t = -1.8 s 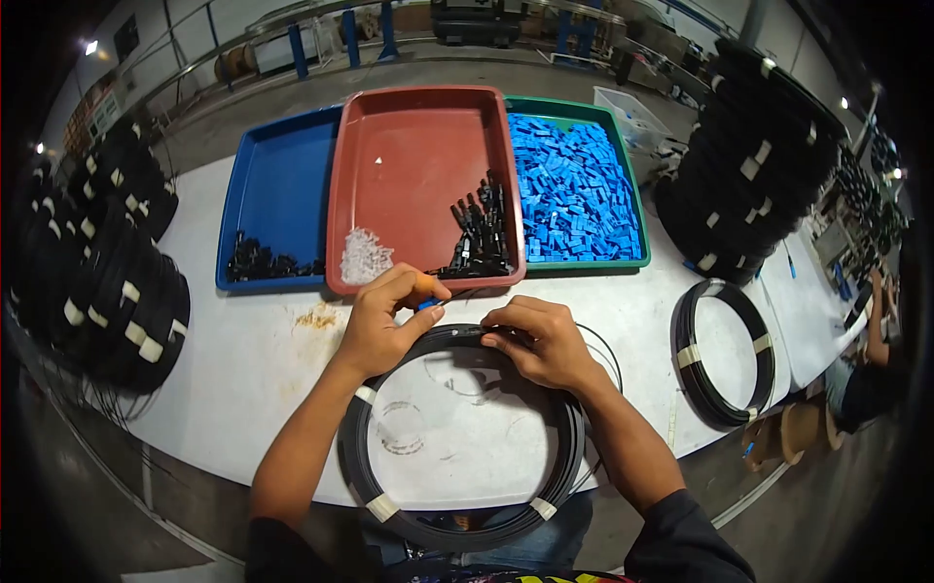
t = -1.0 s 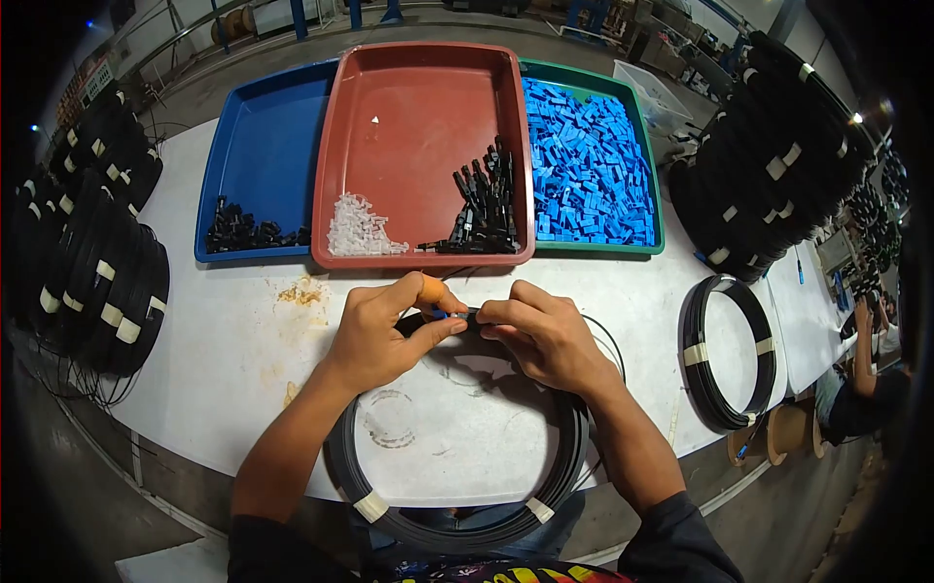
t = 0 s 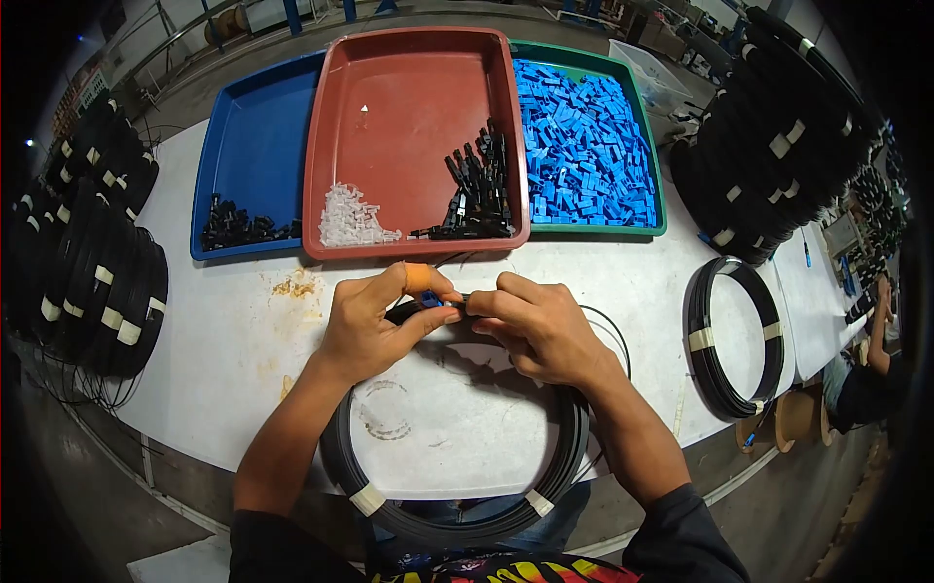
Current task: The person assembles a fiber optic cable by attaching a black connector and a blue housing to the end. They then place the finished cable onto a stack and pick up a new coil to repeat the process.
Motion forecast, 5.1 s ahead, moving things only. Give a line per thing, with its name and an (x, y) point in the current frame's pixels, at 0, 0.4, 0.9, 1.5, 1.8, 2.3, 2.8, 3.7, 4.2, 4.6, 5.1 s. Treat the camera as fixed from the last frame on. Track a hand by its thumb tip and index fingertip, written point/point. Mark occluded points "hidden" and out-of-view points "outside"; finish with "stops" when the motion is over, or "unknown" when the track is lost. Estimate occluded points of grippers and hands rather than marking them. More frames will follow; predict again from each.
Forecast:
blue connector housing: (432, 299) (429, 298) (427, 293) (414, 288) (416, 292) (425, 299) (431, 303) (435, 301) (434, 299) (441, 307) (445, 304)
black fiber optic connector: (464, 303) (462, 305) (471, 306) (478, 289) (474, 295) (469, 301) (467, 306) (468, 302) stops
left hand: (453, 316)/(439, 291) (453, 317)/(438, 288) (452, 312)/(432, 282) (432, 306)/(393, 286) (435, 314)/(397, 293) (439, 315)/(403, 301) (443, 317)/(408, 306) (435, 311)/(414, 307) (438, 311)/(415, 300) (446, 312)/(429, 284) (449, 313)/(434, 272)
right hand: (484, 326)/(468, 308) (482, 327)/(469, 309) (483, 319)/(473, 297) (486, 302)/(496, 281) (485, 307)/(491, 285) (481, 313)/(487, 293) (482, 318)/(487, 300) (481, 313)/(494, 298) (479, 316)/(492, 293) (477, 322)/(489, 296) (482, 311)/(489, 291)

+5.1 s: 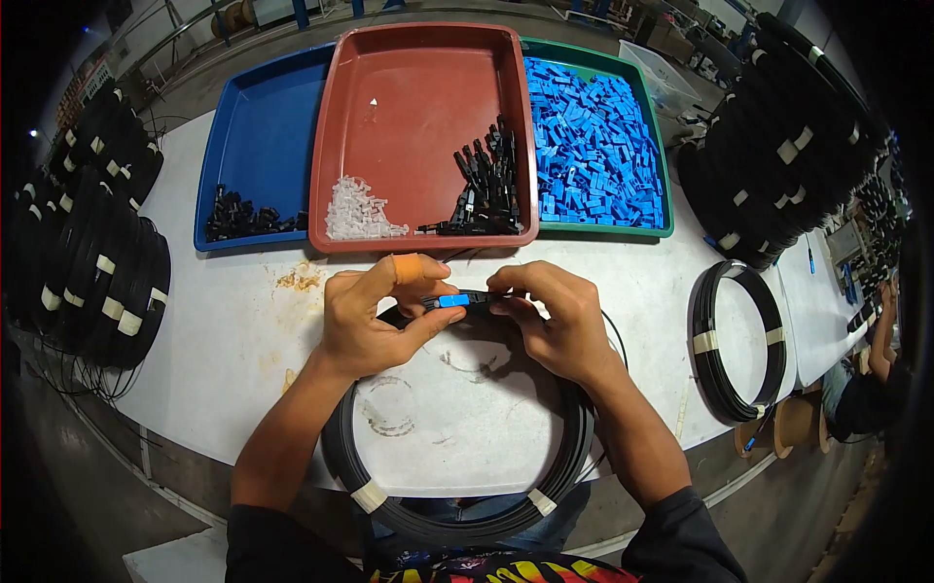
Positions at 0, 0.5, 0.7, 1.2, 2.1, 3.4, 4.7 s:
blue connector housing: (454, 300) (448, 307) (445, 309) (447, 318) (453, 316) (448, 317) hidden
left hand: (457, 309)/(444, 267) (451, 314)/(443, 269) (450, 319)/(443, 269) (456, 322)/(455, 267) (459, 326)/(455, 262) (467, 326)/(460, 315) (469, 331)/(454, 332)
right hand: (490, 308)/(498, 287) (492, 310)/(500, 297) (494, 315)/(499, 303) (503, 315)/(501, 303) (503, 315)/(502, 304) (502, 320)/(487, 298) (496, 325)/(491, 309)

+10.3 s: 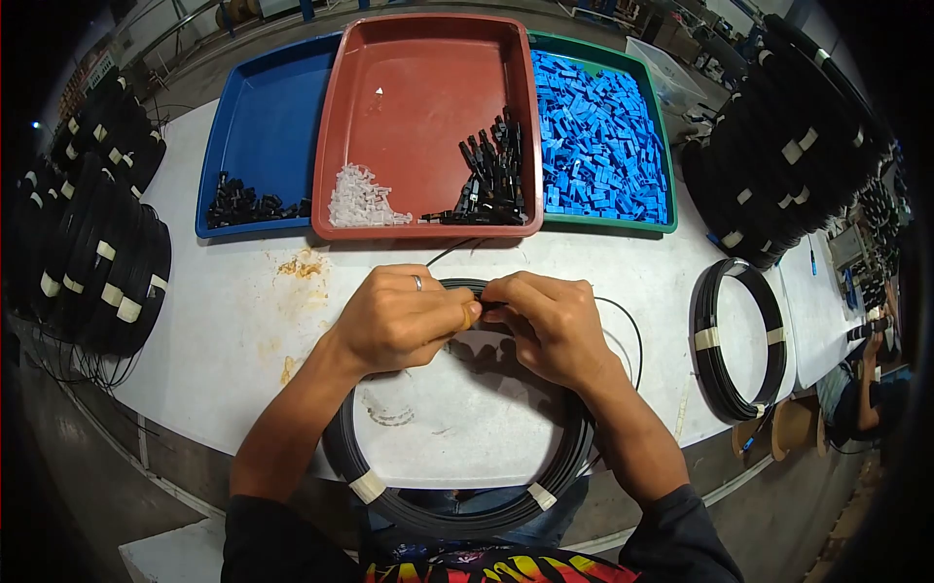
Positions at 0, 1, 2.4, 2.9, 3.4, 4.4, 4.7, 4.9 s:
left hand: (465, 316)/(461, 318) (464, 319)/(458, 316) (476, 317)/(463, 324) (477, 318)/(467, 316) (477, 317)/(474, 304) (474, 314)/(467, 314) (474, 312)/(465, 307) (474, 323)/(466, 325)
right hand: (495, 312)/(492, 299) (511, 307)/(502, 300) (512, 320)/(507, 313) (511, 313)/(504, 312) (503, 316)/(504, 306) (515, 314)/(506, 298) (519, 309)/(507, 303) (518, 317)/(508, 303)

